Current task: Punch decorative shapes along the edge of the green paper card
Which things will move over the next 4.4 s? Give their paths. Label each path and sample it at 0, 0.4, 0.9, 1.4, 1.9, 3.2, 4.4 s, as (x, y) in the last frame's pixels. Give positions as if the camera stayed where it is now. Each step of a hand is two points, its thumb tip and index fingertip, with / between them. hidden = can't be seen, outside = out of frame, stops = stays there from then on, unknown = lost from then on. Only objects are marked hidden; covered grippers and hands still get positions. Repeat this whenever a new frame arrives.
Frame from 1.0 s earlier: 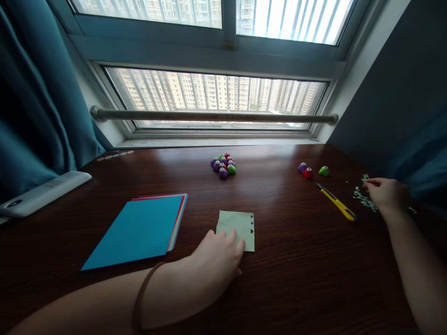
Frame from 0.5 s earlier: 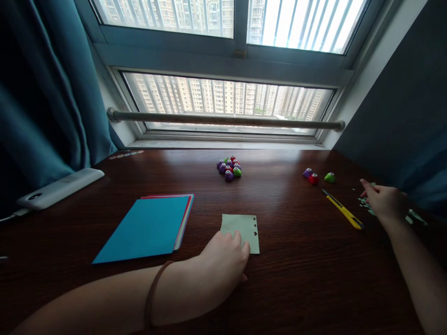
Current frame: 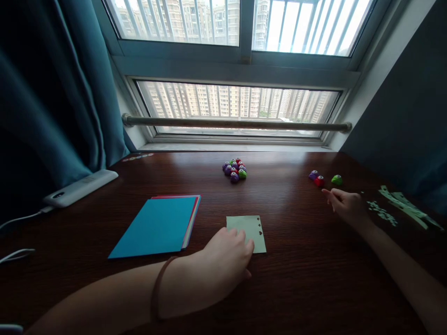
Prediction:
green paper card: (246, 234) (246, 234) (246, 234) (246, 234) (246, 234) (232, 219) (229, 219)
purple craft punch: (235, 178) (235, 178) (235, 178) (235, 178) (233, 180) (266, 199) (257, 213)
left hand: (249, 277)/(247, 253) (252, 282)/(258, 243) stops
right hand: (324, 193)/(331, 203) (291, 215)/(293, 220) (235, 188)/(230, 173) (234, 191)/(231, 181) (235, 191)/(231, 187) (264, 206)/(266, 194) (256, 220)/(254, 206)

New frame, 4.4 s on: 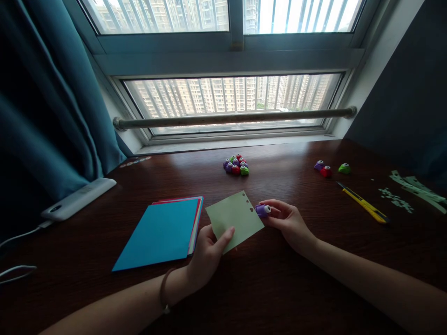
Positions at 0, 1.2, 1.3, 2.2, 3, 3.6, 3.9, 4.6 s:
green paper card: (234, 221) (233, 219) (233, 218) (236, 220) (235, 218) (237, 218) (239, 219) (251, 229)
purple craft punch: (263, 211) (259, 215) (259, 216) (259, 217) (259, 218) (259, 217) (259, 218) (271, 228)
left hand: (235, 229)/(234, 236) (232, 225)/(233, 225) (233, 225)/(233, 224) (240, 227)/(239, 231) (237, 223)/(238, 225) (240, 223)/(238, 229) (242, 223)/(240, 232) (247, 242)/(247, 217)
right hand: (263, 220)/(261, 205) (263, 225)/(258, 208) (263, 225)/(258, 209) (263, 225)/(259, 212) (262, 226)/(259, 212) (262, 225)/(259, 212) (262, 225)/(259, 212) (274, 236)/(271, 225)

